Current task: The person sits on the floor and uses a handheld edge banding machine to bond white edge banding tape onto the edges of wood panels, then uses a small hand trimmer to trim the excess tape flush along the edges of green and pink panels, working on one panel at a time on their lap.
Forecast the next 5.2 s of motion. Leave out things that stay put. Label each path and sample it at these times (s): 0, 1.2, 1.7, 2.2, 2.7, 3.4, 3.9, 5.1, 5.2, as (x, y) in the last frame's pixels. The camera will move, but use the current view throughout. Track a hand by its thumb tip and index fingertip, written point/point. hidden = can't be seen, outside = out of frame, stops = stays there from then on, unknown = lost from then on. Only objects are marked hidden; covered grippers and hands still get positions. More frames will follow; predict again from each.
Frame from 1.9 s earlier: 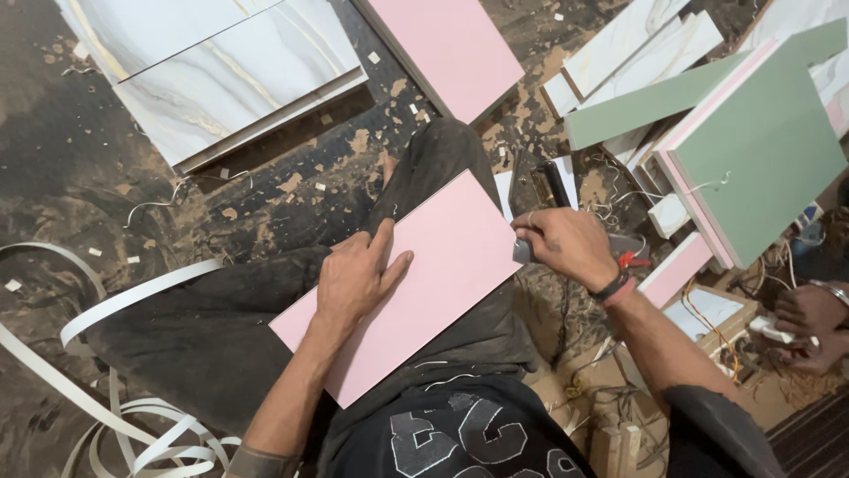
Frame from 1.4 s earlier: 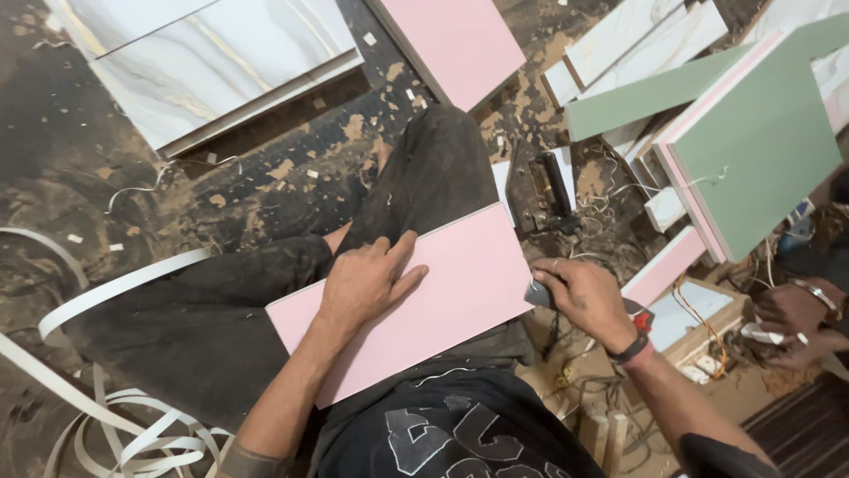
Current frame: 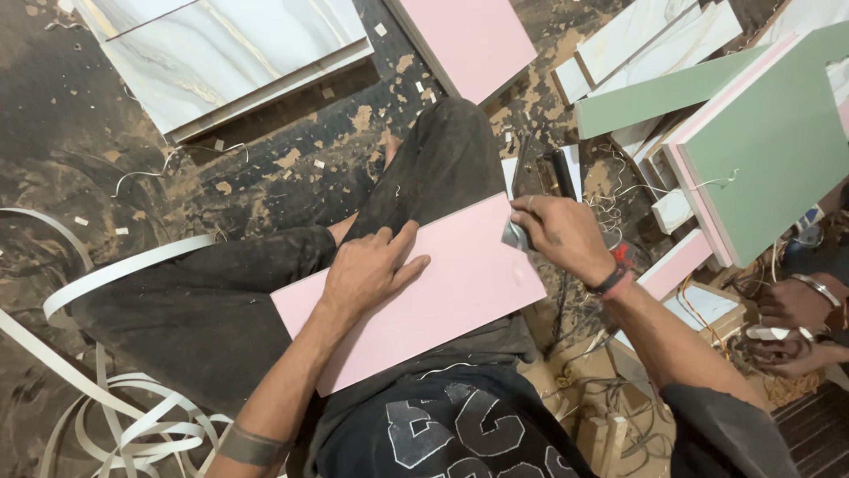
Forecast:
pink panel: (414, 292) (419, 291) (409, 281) (410, 261) (423, 261) (439, 255) (230, 233) (387, 302) (387, 302)
metal trimming blade: (520, 238) (524, 204) (618, 187) (599, 207) (330, 168) (393, 65) hidden (513, 275) (506, 251)
left hand: (424, 260)/(411, 224) (430, 258)/(415, 223) (393, 246)/(384, 204) (322, 241)/(290, 206) (335, 235)/(299, 203) (376, 257)/(350, 235) (174, 185)/(178, 157) (457, 235)/(432, 224) (457, 234)/(432, 224)
right hand: (516, 212)/(514, 202) (513, 188)/(509, 185) (529, 222)/(525, 222) (513, 219)/(502, 222) (303, 155)/(300, 153) (395, 43)/(392, 47) unknown

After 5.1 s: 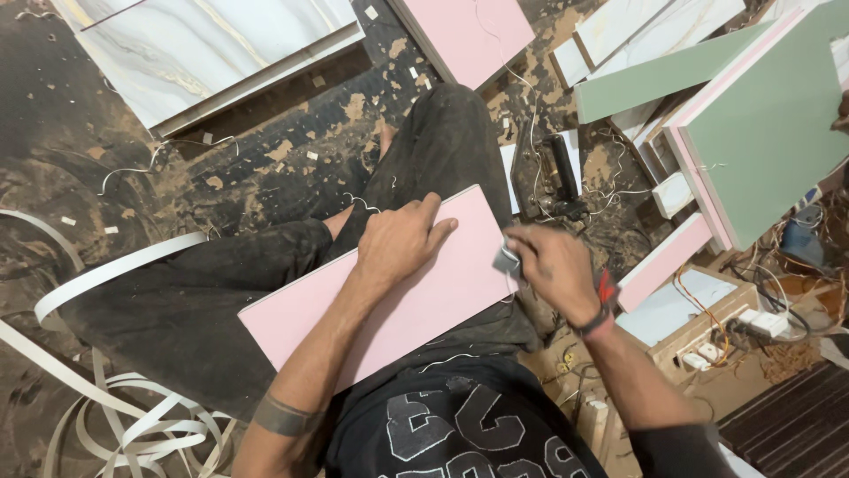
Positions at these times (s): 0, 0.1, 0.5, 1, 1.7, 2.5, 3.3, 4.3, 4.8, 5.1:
pink panel: (385, 292) (382, 294) (377, 298) (384, 304) (387, 280) (377, 305) (390, 307) outside (820, 131) (812, 129)
metal trimming blade: (512, 262) (504, 237) (498, 195) (537, 222) (390, 198) (353, 88) (360, 134) (673, 248) (672, 215) (661, 159)
left hand: (454, 222)/(428, 211) (454, 221)/(428, 211) (456, 220)/(431, 211) (397, 250)/(366, 210) (340, 252)/(299, 211) (365, 250)/(328, 220) (358, 248)/(339, 221) (289, 158)/(317, 153) (416, 251)/(401, 216) (377, 193)/(371, 187)
right hand: (514, 240)/(507, 231) (503, 216)/(497, 208) (485, 178)/(480, 171) (519, 222)/(513, 218) (378, 185)/(365, 183) (317, 189)/(313, 191) (350, 128)/(339, 122) (769, 210)/(753, 195) (723, 171)/(677, 177) (698, 130)/(704, 128)

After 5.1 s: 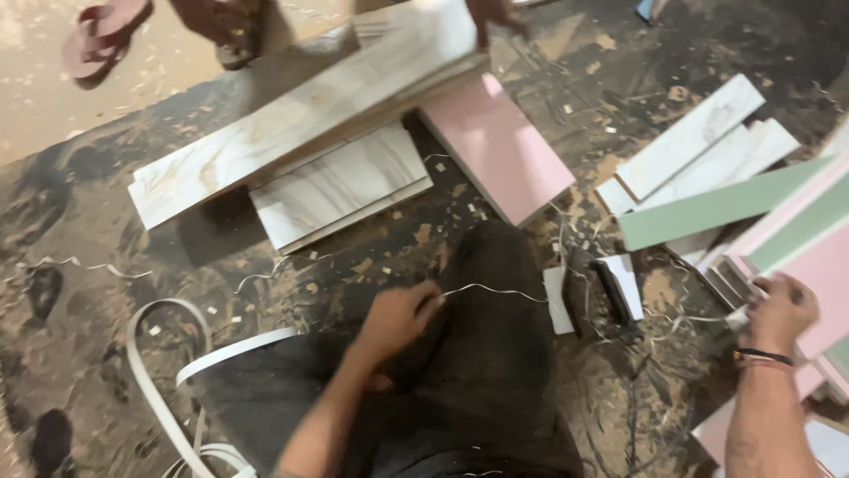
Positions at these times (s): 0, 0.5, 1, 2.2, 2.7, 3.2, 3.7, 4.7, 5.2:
pink panel: (499, 146) (499, 146) (497, 155) (538, 145) (515, 267) (487, 370) (480, 363) (481, 376) (472, 374)
metal trimming blade: (736, 281) hidden hidden hidden (636, 369) (637, 383) (617, 356) (618, 212) (681, 284)
left hand: (444, 299)/(440, 294) (4, 189)/outside (371, 343)/(367, 331) (540, 170)/(524, 189) (455, 298)/(464, 262) (448, 364)/(431, 325) (464, 352)/(440, 321) (472, 352)/(452, 324) (465, 341)/(450, 300)
right hand: (773, 255)/(781, 253) (528, 195)/(562, 168) (529, 205)/(560, 182) (569, 188)/(613, 164) (652, 333)/(599, 330) (633, 359)/(628, 345) (607, 334)/(607, 325) (565, 273)/(565, 271) (596, 324)/(605, 320)

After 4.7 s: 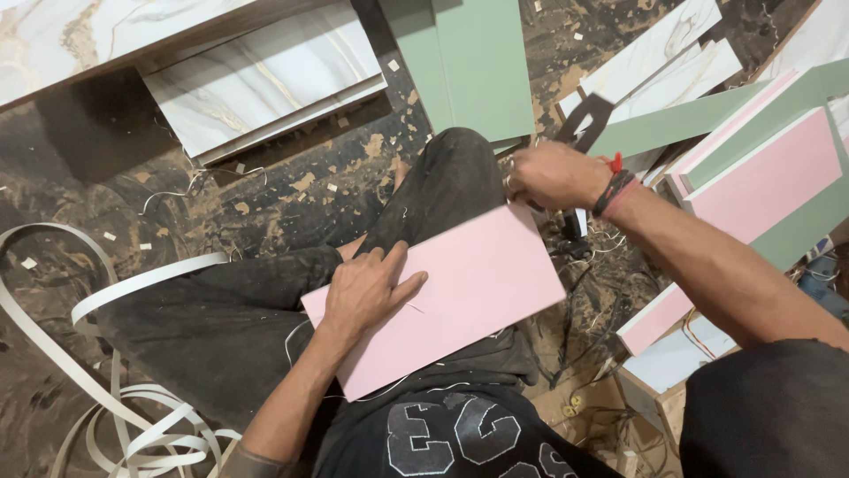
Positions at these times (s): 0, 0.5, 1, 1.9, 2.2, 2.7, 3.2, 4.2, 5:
pink panel: (435, 300) (427, 299) (419, 271) (424, 269) (420, 274) (418, 279) (425, 278) (463, 285) (486, 284)
metal trimming blade: (577, 130) (626, 205) (556, 268) (565, 202) (521, 230) (561, 290) (534, 269) (445, 136) (482, 115)
left hand: (423, 277)/(401, 248) (417, 265)/(401, 222) (341, 230)/(309, 218) (348, 224)/(315, 204) (338, 233)/(309, 217) (338, 239)/(312, 219) (344, 239)/(318, 219) (391, 241)/(359, 226) (417, 284)/(400, 263)
right hand: (518, 194)/(518, 193) (544, 245)/(551, 241) (538, 262)/(537, 256) (491, 229)/(486, 234) (512, 213)/(505, 205) (561, 271)/(553, 263) (527, 255)/(520, 249) (372, 183)/(366, 185) (414, 161)/(405, 165)

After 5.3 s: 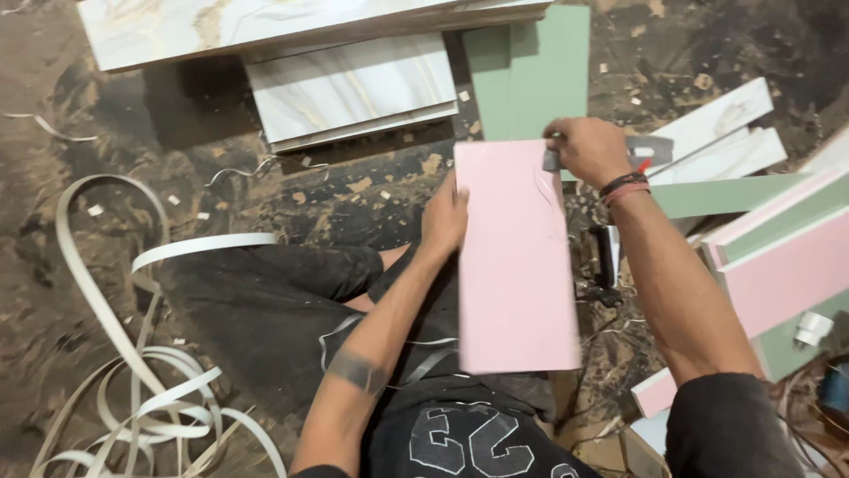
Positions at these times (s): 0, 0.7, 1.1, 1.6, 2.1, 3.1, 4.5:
pink panel: (515, 255) (464, 317) (459, 315) (459, 319) (458, 327) (478, 304) (508, 317)
metal trimming blade: (634, 151) (576, 359) (574, 357) (632, 269) (639, 243) (502, 171) (626, 429)
left hand: (470, 178)/(463, 154) (496, 272)/(505, 246) (489, 275)/(505, 248) (488, 272)/(506, 242) (487, 280)/(489, 242) (417, 280)/(390, 256) (426, 291)/(412, 238)
right hand: (541, 139)/(539, 134) (579, 339)/(577, 331) (575, 337)/(574, 330) (550, 239)/(548, 236) (560, 255)/(553, 259) (415, 197)/(410, 198) (634, 366)/(614, 363)

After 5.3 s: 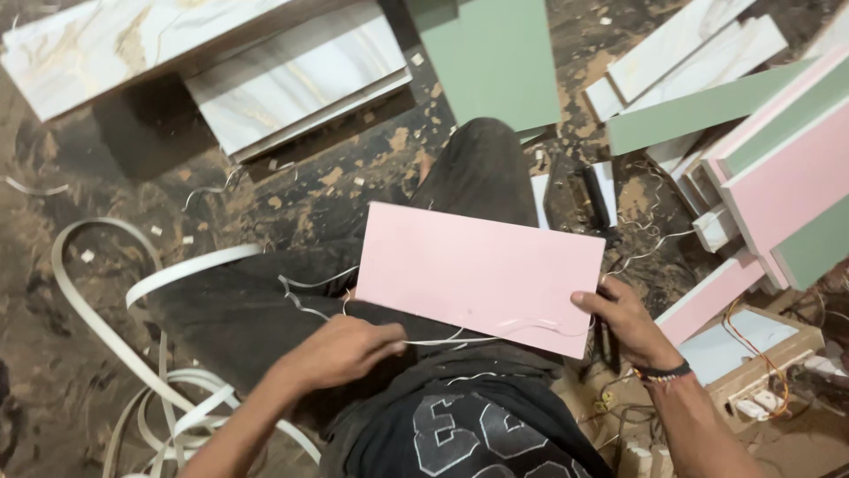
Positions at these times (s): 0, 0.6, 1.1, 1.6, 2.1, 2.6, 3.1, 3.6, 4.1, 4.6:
pink panel: (478, 276) outside outside (830, 171) stops
green panel: (511, 60) (511, 60) (511, 60) (511, 60) (511, 60) (497, 35) (638, 0) (426, 296) (429, 296) (439, 294)
metal trimming blade: (608, 332) (710, 319) (727, 258) hidden hidden hidden outside (604, 157) (550, 323) (602, 265)
left hand: (392, 346)/(388, 344) (208, 157)/(188, 135) (287, 204)/(272, 176) (358, 266)/(353, 250) (351, 263)/(348, 250) (354, 271)/(350, 257) (369, 249)/(367, 228) (451, 254)/(424, 219) (439, 264)/(412, 236) (471, 255)/(446, 221)
right hand: (579, 298)/(569, 282) (814, 283)/(805, 271) (764, 214)/(741, 221) (596, 51)/(601, 23) (536, 96)/(544, 86) (508, 85)/(530, 68) (691, 19)/(723, 13) (589, 116)/(577, 87) (551, 302)/(527, 284) (607, 270)/(582, 239)

